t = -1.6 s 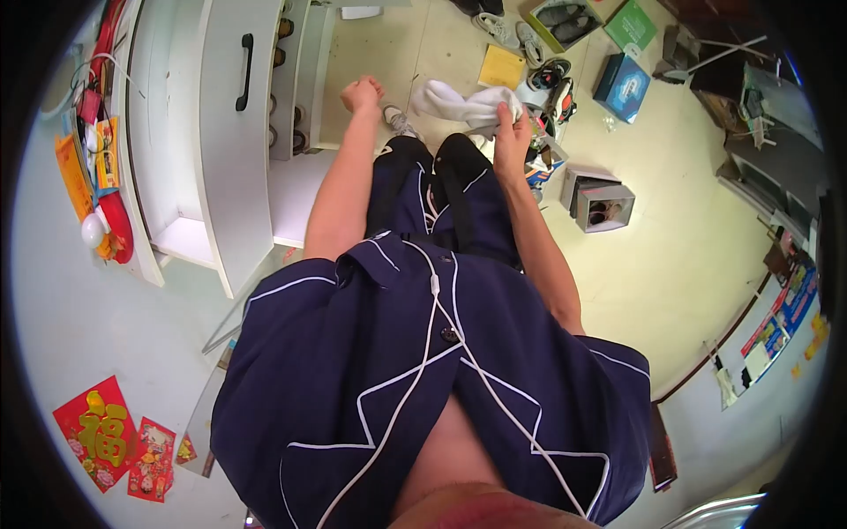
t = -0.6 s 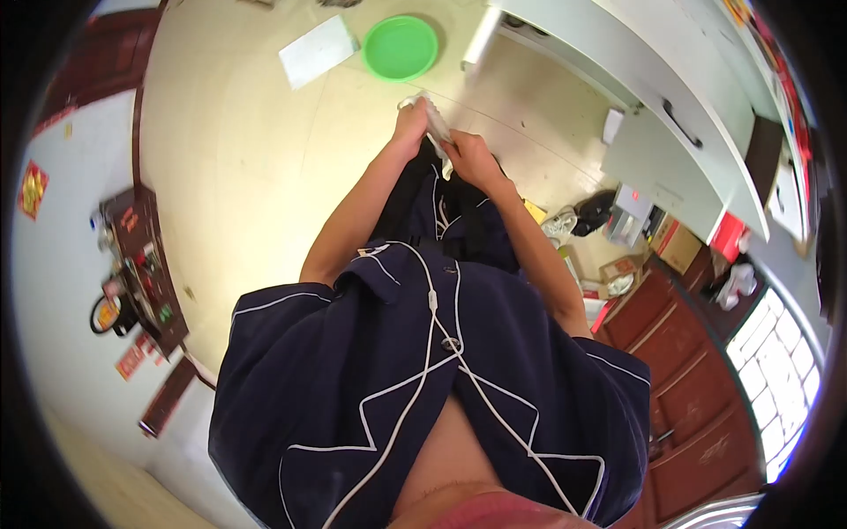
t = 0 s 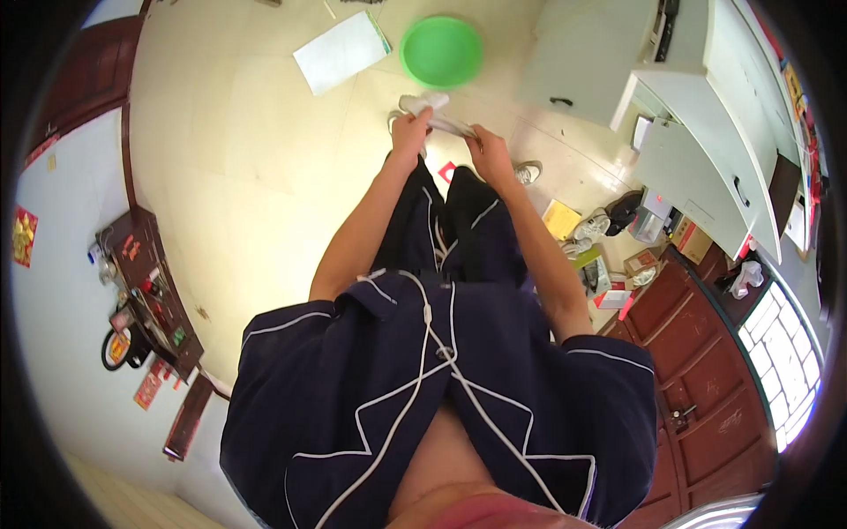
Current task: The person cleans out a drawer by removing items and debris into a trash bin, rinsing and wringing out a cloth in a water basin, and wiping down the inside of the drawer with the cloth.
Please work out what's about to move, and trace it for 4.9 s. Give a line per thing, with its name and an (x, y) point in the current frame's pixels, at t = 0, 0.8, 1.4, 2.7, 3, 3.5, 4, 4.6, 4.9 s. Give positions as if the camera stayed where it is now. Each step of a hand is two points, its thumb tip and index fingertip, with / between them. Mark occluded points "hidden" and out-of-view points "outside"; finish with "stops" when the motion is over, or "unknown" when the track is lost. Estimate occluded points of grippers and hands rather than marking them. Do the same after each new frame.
white cloth: (437, 116) (436, 61) (442, 62) (434, 43) (438, 51) (453, 64) (432, 51) (433, 42) (428, 41)
left hand: (427, 106)/(431, 118) (428, 61)/(420, 64) (437, 72)/(435, 66) (429, 32)/(431, 39) (434, 42)/(437, 47) (430, 60)/(430, 61) (426, 43)/(436, 48) (427, 34)/(436, 43) (423, 29)/(433, 38)
right hand: (467, 137)/(470, 135) (449, 64)/(455, 55) (449, 76)/(444, 64) (432, 41)/(439, 44) (438, 48)/(443, 49) (455, 70)/(450, 61) (432, 50)/(433, 43) (430, 43)/(438, 37) (425, 34)/(433, 32)

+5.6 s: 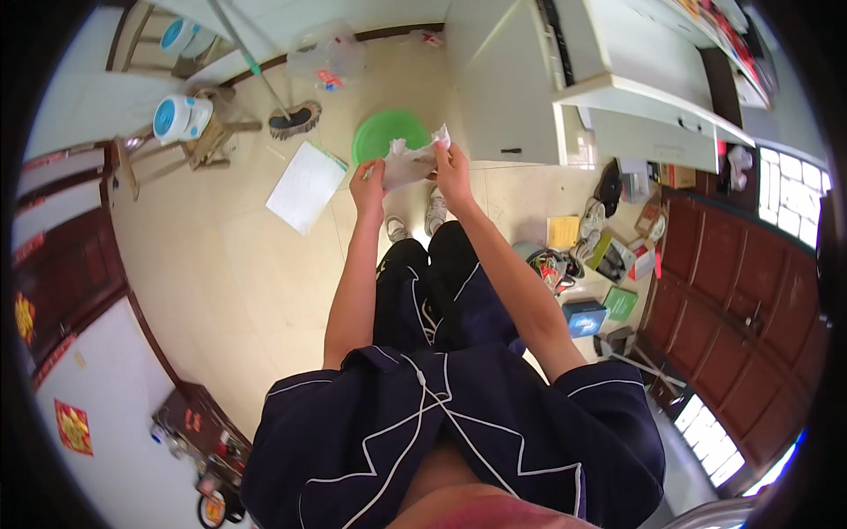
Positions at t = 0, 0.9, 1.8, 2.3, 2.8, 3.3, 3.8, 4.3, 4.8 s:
white cloth: (410, 161) (661, 121) (634, 30) (632, 46) (653, 50) (641, 58) (653, 47) (665, 29) (652, 64)
left hand: (380, 160)/(380, 162) (641, 68)/(628, 72) (612, 6)/(605, 6) (614, 50)/(605, 29) (639, 47)/(639, 42) (613, 46)/(607, 43) (628, 30)/(622, 26) (634, 10)/(630, 2) (625, 49)/(622, 45)
right hand: (437, 142)/(430, 145) (686, 116)/(685, 120) (653, 35)/(644, 24) (649, 60)/(645, 35) (666, 63)/(665, 58) (660, 69)/(656, 50) (679, 71)/(678, 58) (694, 58)/(695, 49) (678, 80)/(675, 69)

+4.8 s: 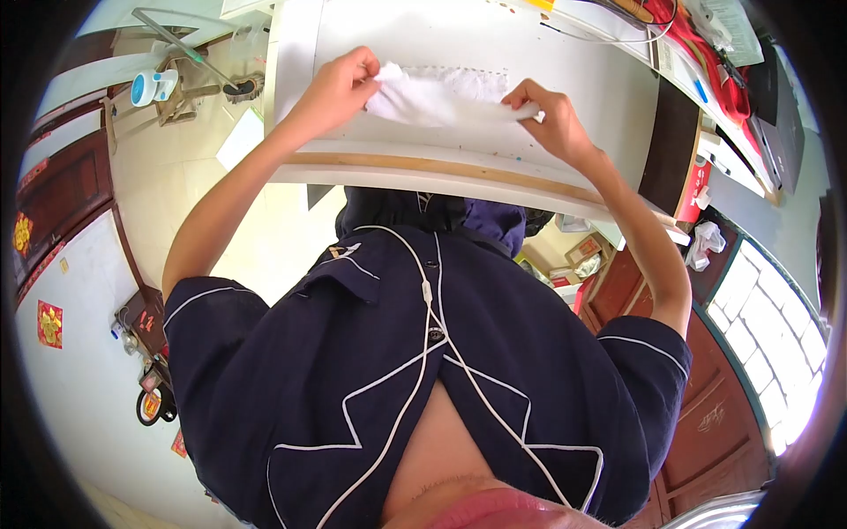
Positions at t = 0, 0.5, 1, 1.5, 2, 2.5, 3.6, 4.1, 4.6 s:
white cloth: (443, 98) (440, 81) (393, 76) (412, 96) (371, 108) (422, 112) (509, 172) (443, 160) (428, 87)
left hand: (379, 87)/(373, 82) (398, 114)/(400, 101) (350, 124)/(349, 114) (346, 131)/(342, 134) (345, 131)/(346, 103) (387, 122)/(405, 91) (484, 161)/(489, 148) (434, 141)/(429, 143) (392, 115)/(407, 94)
right hand: (523, 118)/(516, 101) (493, 121)/(488, 108) (423, 103)/(401, 90) (414, 125)/(384, 108) (378, 123)/(348, 102) (427, 134)/(398, 119) (501, 169)/(479, 168) (438, 146)/(442, 164) (427, 116)/(415, 94)

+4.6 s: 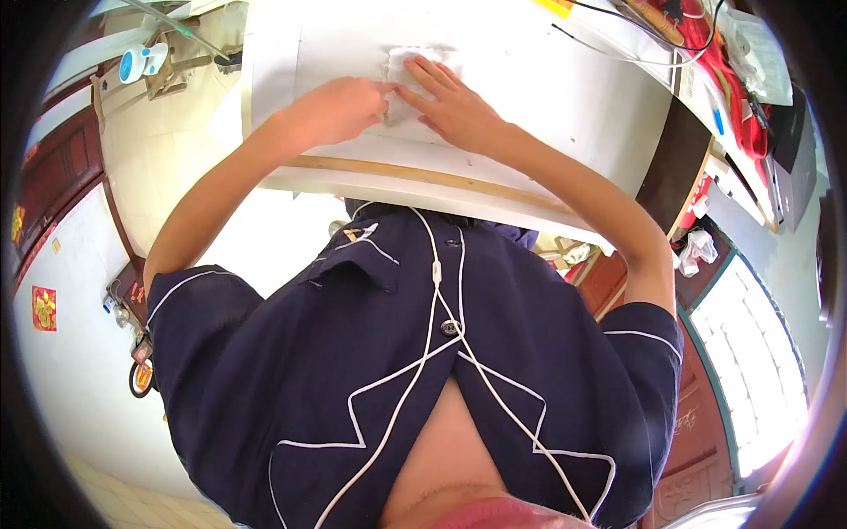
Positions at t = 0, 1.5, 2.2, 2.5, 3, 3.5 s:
white cloth: (421, 82) (491, 75) (564, 117) (520, 55) (577, 161) (478, 136)
left hand: (380, 112)/(398, 88) (488, 117)/(479, 67) (555, 133)/(581, 101) (510, 55)/(526, 22) (575, 153)/(601, 149) (465, 135)/(481, 125)
right hand: (418, 113)/(407, 90) (486, 119)/(483, 74) (560, 134)/(563, 112) (522, 69)/(528, 38) (579, 172)/(586, 168) (488, 141)/(484, 139)

